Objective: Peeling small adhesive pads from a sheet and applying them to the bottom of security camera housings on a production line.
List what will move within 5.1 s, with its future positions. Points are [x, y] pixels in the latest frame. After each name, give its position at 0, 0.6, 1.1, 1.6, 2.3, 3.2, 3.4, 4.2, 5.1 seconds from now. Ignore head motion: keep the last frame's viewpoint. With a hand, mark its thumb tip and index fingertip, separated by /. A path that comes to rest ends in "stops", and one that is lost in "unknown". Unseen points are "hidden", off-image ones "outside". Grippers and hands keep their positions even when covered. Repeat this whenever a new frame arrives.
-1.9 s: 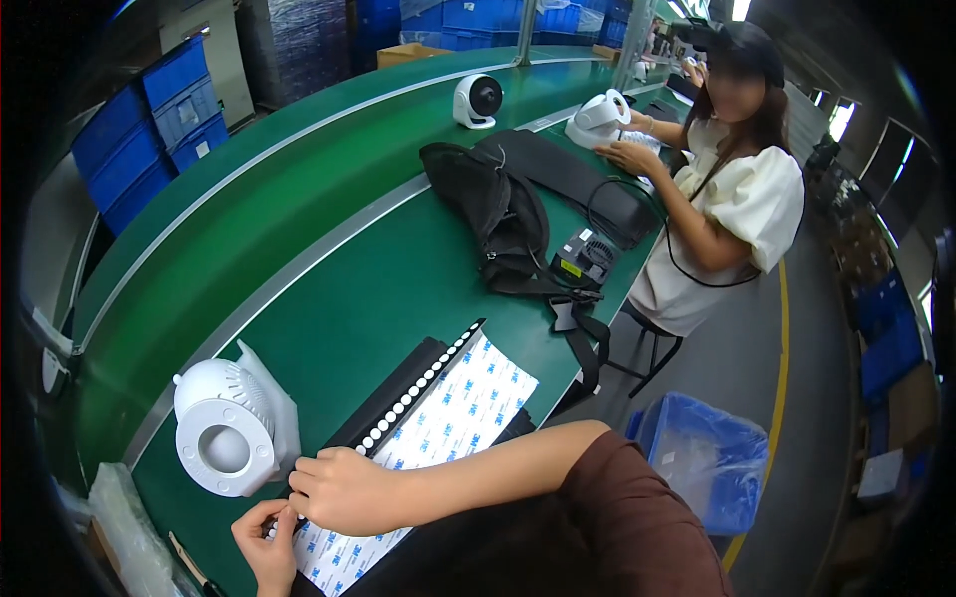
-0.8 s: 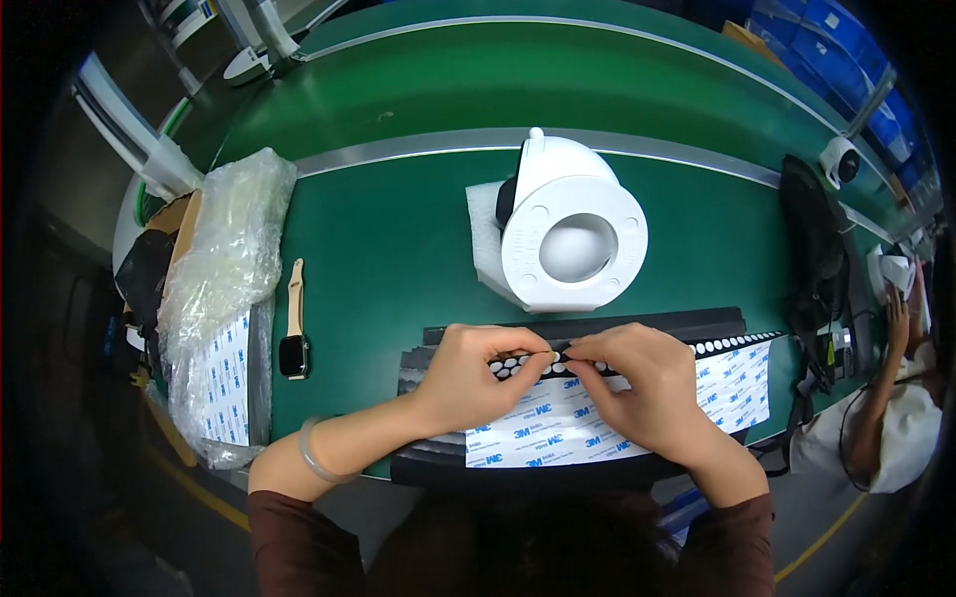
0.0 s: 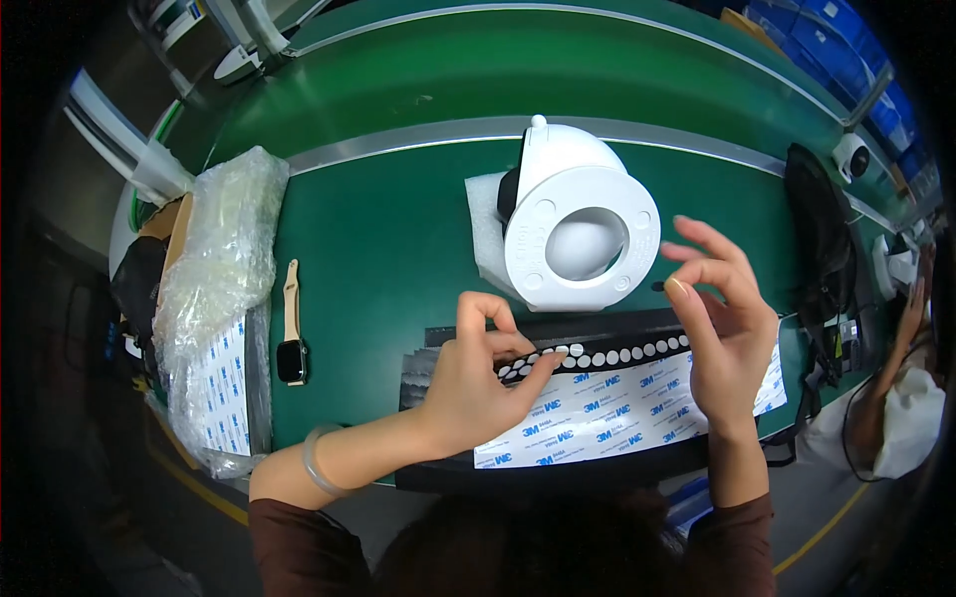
small black adhesive pad: [659, 287] [626, 287] [626, 293] [625, 290] [633, 287] stops
left hand: [554, 361]/[517, 307] [555, 365]/[522, 283] [555, 362]/[526, 284] [555, 364]/[528, 284] [554, 364]/[524, 298] [553, 363]/[552, 356] stops
right hand: [670, 288]/[673, 275] [640, 289]/[638, 278] [640, 292]/[639, 280] [640, 288]/[639, 276] [647, 322]/[650, 306] [602, 366]/[596, 361] [603, 363]/[603, 353] [602, 375]/[595, 352] [595, 370]/[589, 353]

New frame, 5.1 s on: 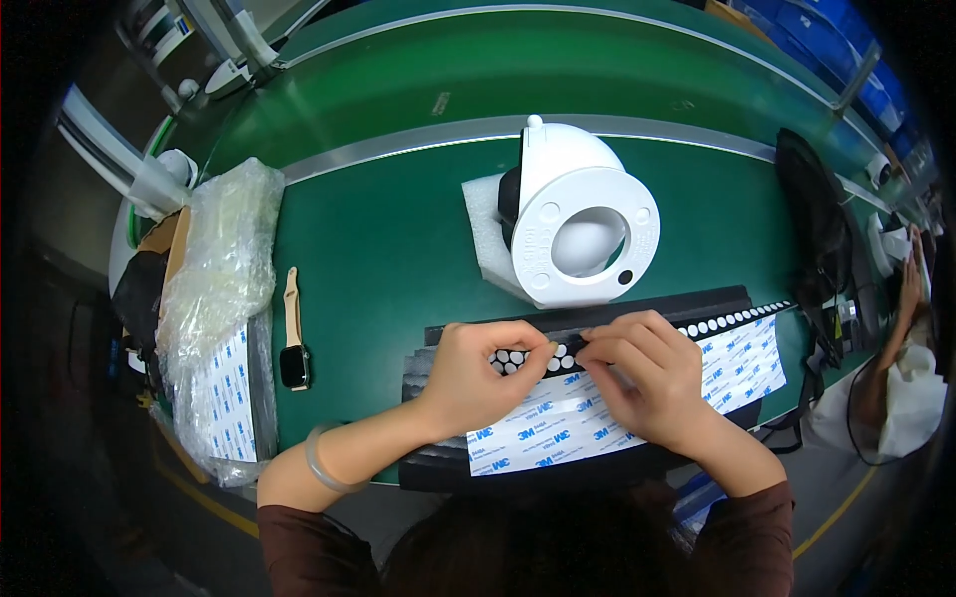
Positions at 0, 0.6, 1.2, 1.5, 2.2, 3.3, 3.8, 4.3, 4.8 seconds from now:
left hand: [546, 351]/[544, 352] [546, 354]/[545, 352] [556, 356]/[522, 269] [558, 359]/[536, 277] [559, 361]/[538, 280] [564, 366]/[564, 353] [569, 361]/[571, 358] [563, 366]/[567, 360] [564, 367]/[553, 345]
right hand: [594, 361]/[587, 343] [592, 359]/[592, 349] [585, 287]/[588, 277] [576, 280]/[582, 273] [572, 286]/[584, 274] [626, 364]/[623, 345] [611, 369]/[603, 350] [605, 355]/[611, 350] [608, 368]/[609, 356]

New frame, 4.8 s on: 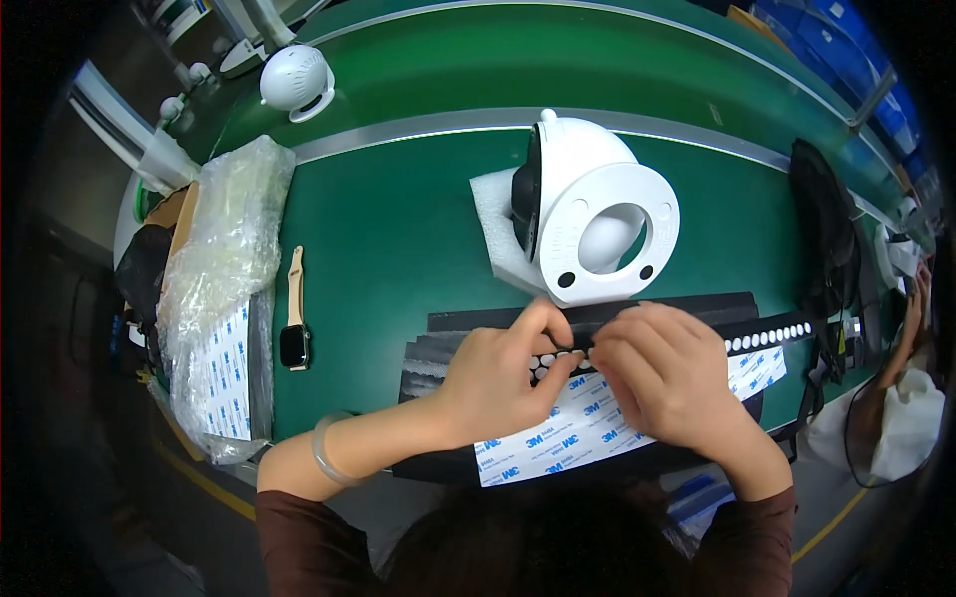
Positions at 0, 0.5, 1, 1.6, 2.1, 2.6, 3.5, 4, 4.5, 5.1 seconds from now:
small black adhesive pad: hidden hidden [592, 218] [589, 215] [571, 202] stops
left hand: [566, 362]/[556, 339] [567, 366]/[521, 267] [573, 369]/[527, 245] [575, 369]/[522, 242] [584, 388]/[588, 337] [565, 365]/[569, 351] [567, 357]/[568, 353] [564, 359]/[562, 355] [569, 362]/[507, 255] [565, 363]/[503, 243]
right hand: [610, 366]/[612, 354] [664, 348]/[667, 335] [612, 213]/[616, 204] [604, 219]/[610, 206] [686, 191]/[699, 137] [632, 356]/[622, 343] [613, 357]/[611, 354] [689, 290]/[695, 273] [679, 224]/[677, 222] [674, 230]/[677, 225]

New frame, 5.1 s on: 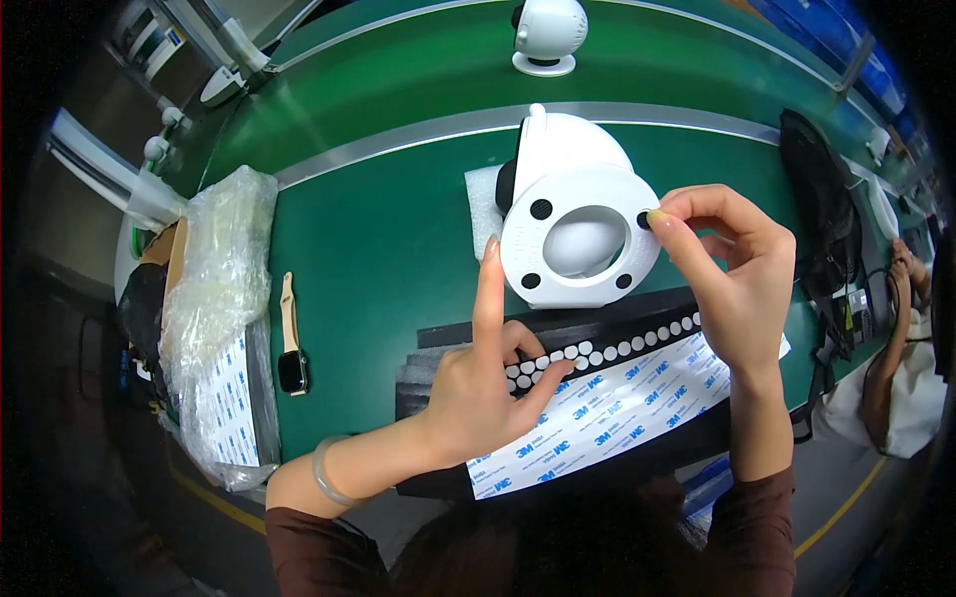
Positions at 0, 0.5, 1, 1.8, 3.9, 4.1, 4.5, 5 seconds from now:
white security camera housing: [577, 210] [577, 210] [580, 138] [494, 28] [819, 80] stops
3M adhesive pad sheet: [620, 397] [624, 399] [619, 413] [622, 404] [631, 393] [634, 400] [635, 385] [633, 379]
left hand: [560, 367]/[481, 254] [560, 367]/[492, 254] [562, 370]/[519, 285] [576, 373]/[562, 363] [542, 365]/[536, 351] [540, 369]/[534, 356] [534, 362]/[530, 349] [520, 364]/[517, 351]
right hand: [658, 222]/[661, 216] [670, 205]/[693, 182] [570, 277]/[576, 259] [512, 66]/[509, 64] unknown

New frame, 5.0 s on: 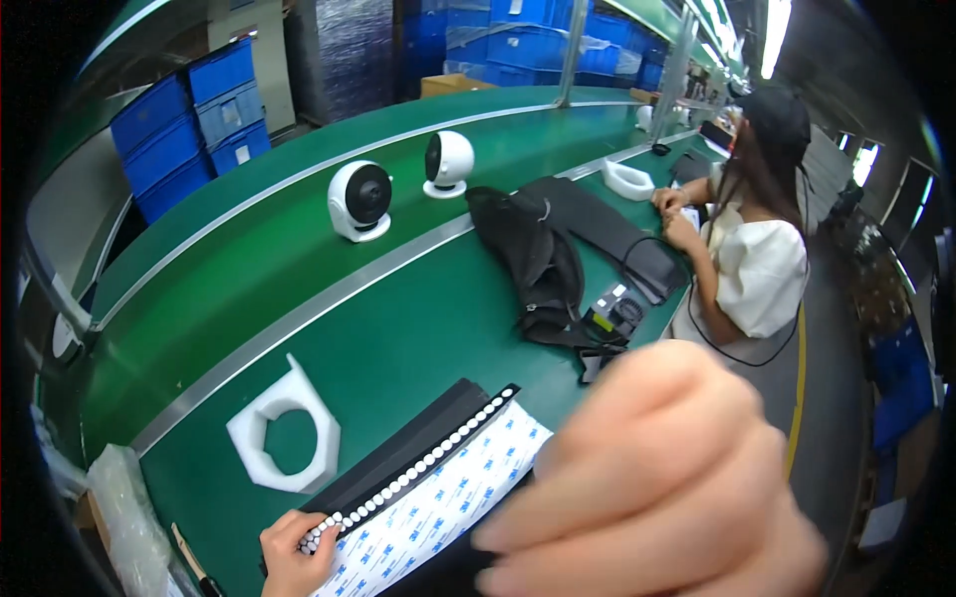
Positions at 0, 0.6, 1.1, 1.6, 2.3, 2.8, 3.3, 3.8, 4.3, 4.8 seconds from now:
3M adhesive pad sheet: [426, 500] [435, 497] [426, 498] [433, 493] [410, 506] [367, 521] [389, 522] [285, 460] [252, 419] [261, 452]
stack of black sheets: [406, 445] [406, 445] [406, 445] [406, 445] [406, 445] [406, 445] [406, 445] [407, 500] [406, 505] [387, 509]
left hand: [332, 530]/[325, 523] [327, 524]/[316, 517] [328, 522]/[319, 517] [335, 523]/[325, 518] [347, 519]/[341, 513] [317, 508]/[314, 499] [342, 516]/[340, 505] [208, 492]/[205, 475] [164, 498]/[162, 477] [176, 512]/[169, 489]

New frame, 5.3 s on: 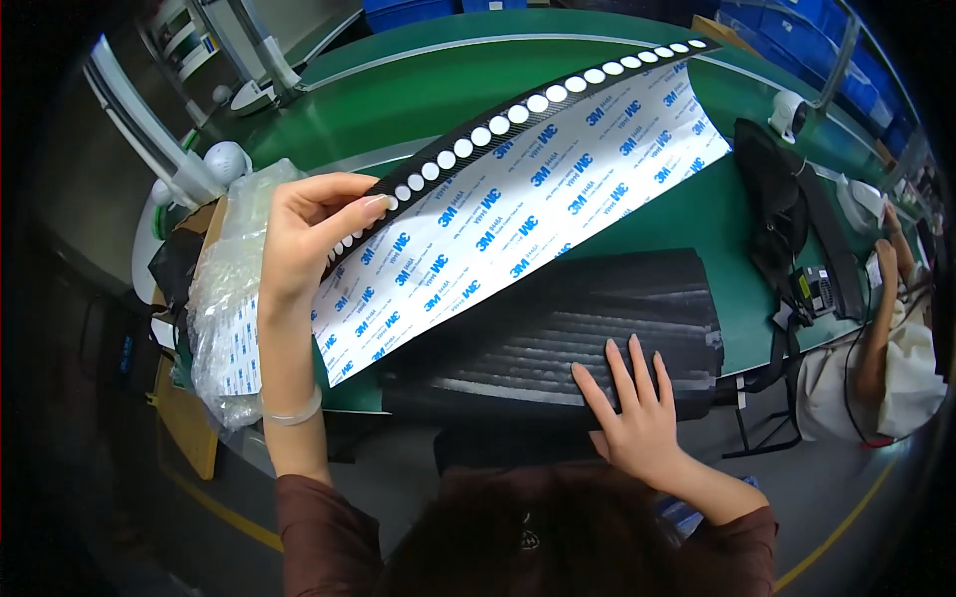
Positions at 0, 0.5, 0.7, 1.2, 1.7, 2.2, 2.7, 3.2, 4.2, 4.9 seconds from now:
3M adhesive pad sheet: [515, 201] [510, 205] [515, 208] [511, 198] [496, 182] [554, 368] [583, 384] [669, 295] [767, 216] [830, 178]
stack of black sheets: [560, 331] [556, 330] [557, 336] [560, 332] [572, 316] [565, 280] [539, 300] [516, 332] [333, 279] [333, 279]
second stack of black sheets: hidden hidden hidden hidden hidden hidden hidden hidden [536, 325] [601, 337]
left hand: [374, 206]/[383, 187] [377, 212]/[385, 192] [382, 212]/[389, 193] [370, 209]/[376, 189] [346, 218]/[351, 205] [508, 331]/[506, 321] [498, 297]/[487, 274] [500, 345]/[497, 306] [337, 326]/[299, 272] [526, 366]/[525, 319]
right hand: [594, 428]/[580, 369] [631, 345]/[589, 315] [636, 362]/[595, 320] [623, 396]/[596, 335] [588, 392]/[579, 306] [719, 260]/[712, 235] [672, 366]/[676, 349] [749, 319]/[757, 306] [784, 295]/[787, 269] [808, 230]/[801, 223]

